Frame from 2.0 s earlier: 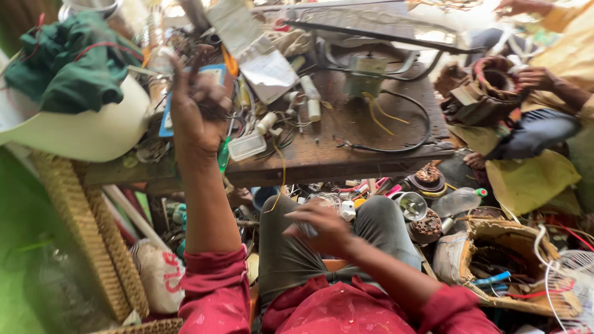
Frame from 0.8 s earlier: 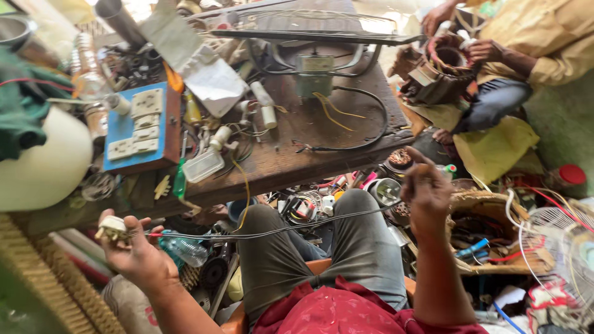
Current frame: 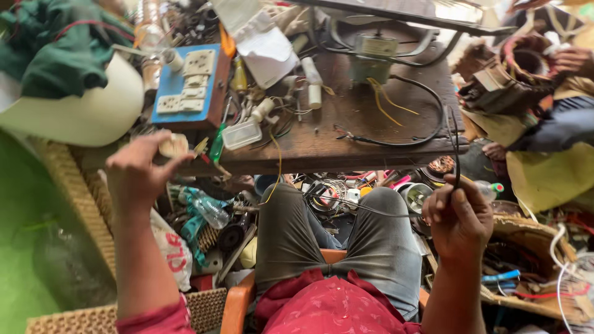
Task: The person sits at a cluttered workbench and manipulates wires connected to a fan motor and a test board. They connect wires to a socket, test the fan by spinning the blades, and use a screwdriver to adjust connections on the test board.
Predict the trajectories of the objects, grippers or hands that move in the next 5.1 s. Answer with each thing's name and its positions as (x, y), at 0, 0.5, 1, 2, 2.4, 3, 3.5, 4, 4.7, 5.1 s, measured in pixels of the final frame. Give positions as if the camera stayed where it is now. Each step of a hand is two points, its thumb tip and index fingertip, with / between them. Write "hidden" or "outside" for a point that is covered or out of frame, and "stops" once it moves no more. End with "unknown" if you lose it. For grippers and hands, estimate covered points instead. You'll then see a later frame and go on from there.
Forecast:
black test lead with white plug: (255, 182) (254, 169) (257, 168) (253, 168) (243, 172) (260, 169) stops
left hand: (188, 153)/(166, 134) (166, 105)/(151, 87) (168, 98)/(164, 86) (176, 106)/(167, 89) (296, 166)/(300, 151) (320, 171)/(324, 164) (300, 142)/(296, 139) stops
right hand: (463, 195)/(450, 183) (435, 208)/(430, 192) (417, 201)/(408, 195) (418, 191)/(412, 181) (390, 188)/(389, 180) (408, 185)/(409, 178) (419, 166)/(422, 162) (417, 170)/(421, 166) (428, 164)/(430, 161) (426, 156)/(429, 154)

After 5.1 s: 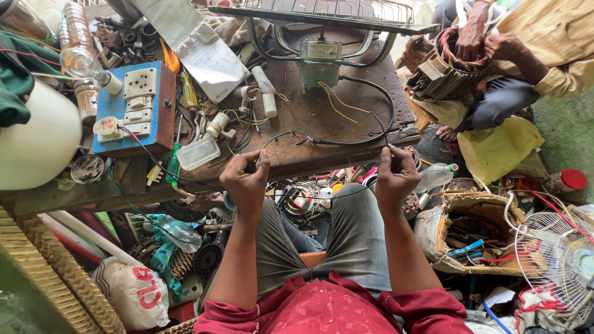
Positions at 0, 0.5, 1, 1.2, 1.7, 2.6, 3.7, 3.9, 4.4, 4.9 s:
black test lead with white plug: (227, 186) (224, 183) (226, 185) (224, 187) (259, 185) (256, 187) (244, 190) (238, 190) stops
left hand: (264, 152)/(260, 152) (256, 155)/(255, 156) (265, 162)/(261, 163) (257, 162)/(255, 164) (349, 156)/(345, 154) (342, 162)/(337, 163) (305, 176)/(301, 180) (279, 173)/(276, 181) (267, 167)/(266, 173) (270, 165)/(268, 173)
right hand: (385, 149)/(388, 147) (385, 150)/(387, 147) (384, 150)/(386, 147) (385, 151)/(387, 147) (383, 150)/(386, 147) (384, 151)/(386, 147) (366, 167)/(367, 164) (373, 161)/(374, 158) stops

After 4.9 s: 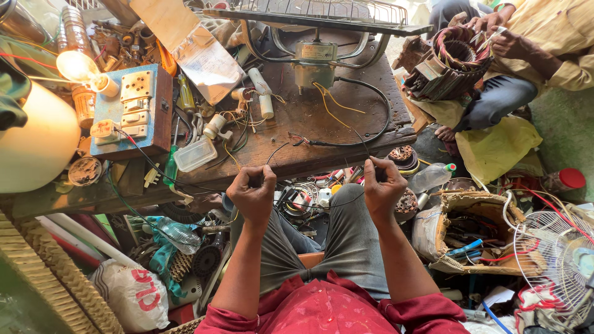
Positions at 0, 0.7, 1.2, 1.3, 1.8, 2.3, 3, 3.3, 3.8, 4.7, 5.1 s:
left hand: (267, 166)/(265, 174) (262, 161)/(260, 167) (264, 154)/(262, 158) (264, 154)/(261, 158) (263, 153)/(261, 159) (263, 153)/(260, 159) (259, 160)/(258, 167) stops
right hand: (369, 161)/(369, 159) (380, 149)/(382, 147) (378, 152)/(379, 150) (379, 152)/(380, 150) (371, 159)/(371, 157) (375, 158)/(376, 158) (368, 159)/(369, 158) (369, 159)/(369, 158) (378, 157)/(379, 156) (365, 158)/(367, 158) (370, 159)/(371, 159)

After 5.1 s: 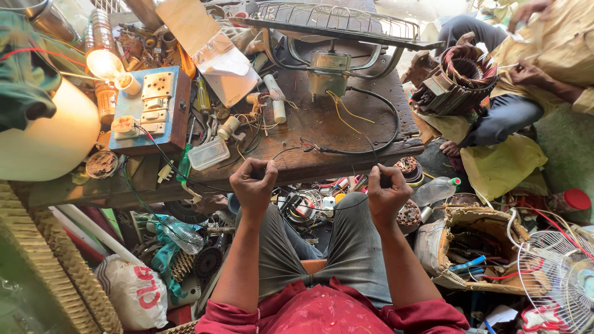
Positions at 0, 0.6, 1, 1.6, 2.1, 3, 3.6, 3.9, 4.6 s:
black test lead with white plug: (236, 189) (255, 194) (243, 191) (241, 192) (250, 191) (228, 145) (125, 30) (184, 105) (184, 105)
grey exhaust fan with wire grille: (332, 44) (332, 44) (332, 44) (332, 44) (332, 44) (332, 44) (332, 45) (323, 47) (319, 73)
left hand: (270, 162)/(269, 167) (321, 189)/(324, 188) (319, 194)/(322, 189) (142, 134)/(114, 122) (136, 122)/(125, 110) (230, 132)/(233, 124) (129, 19)/(101, 6) (204, 94)/(212, 101) (329, 136)/(317, 118)
right hand: (377, 168)/(378, 168) (325, 195)/(330, 192) (313, 207)/(315, 201) (341, 197)/(343, 191) (329, 202)/(332, 193) (253, 163)/(248, 145) (372, 47)/(376, 41) (354, 80)/(354, 72) (336, 151)/(333, 137)

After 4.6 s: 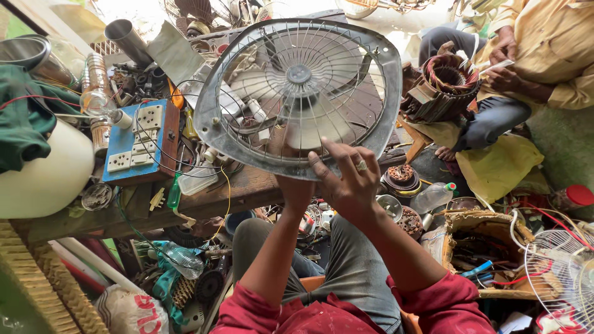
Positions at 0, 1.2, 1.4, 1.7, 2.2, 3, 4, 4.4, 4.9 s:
grey exhaust fan with wire grille: (299, 95) (299, 97) (298, 96) (298, 96) (298, 96) (298, 95) (304, 94) (308, 94) (311, 93)
left hand: (313, 153)/(300, 137) (289, 114)/(302, 104) (304, 116)/(311, 108) (303, 113)/(310, 105) (301, 115)/(306, 108) (300, 121)/(304, 115) (296, 130)/(297, 128) (296, 128)/(297, 117) (297, 125)/(295, 121)
right hand: (317, 168)/(312, 155) (317, 180)/(313, 163) (321, 177)/(313, 163) (319, 175)/(313, 164) (321, 173)/(313, 164) (308, 190)/(314, 167) (328, 113)/(331, 104) stops

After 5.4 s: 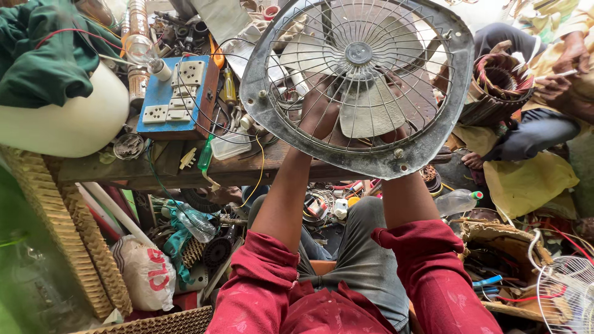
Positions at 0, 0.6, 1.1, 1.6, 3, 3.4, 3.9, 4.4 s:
left hand: (337, 104)/(330, 97) (342, 111)/(335, 94) (339, 120)/(337, 109) (338, 118)/(337, 110) (323, 94)/(336, 86) (318, 99)/(335, 91) stops
right hand: (369, 93)/(376, 81) (390, 94)/(396, 84) (393, 99)/(397, 92) (390, 104)/(395, 98) (407, 93)/(416, 81) (406, 83)/(401, 81) (401, 81)/(404, 77) (402, 81)/(402, 76)

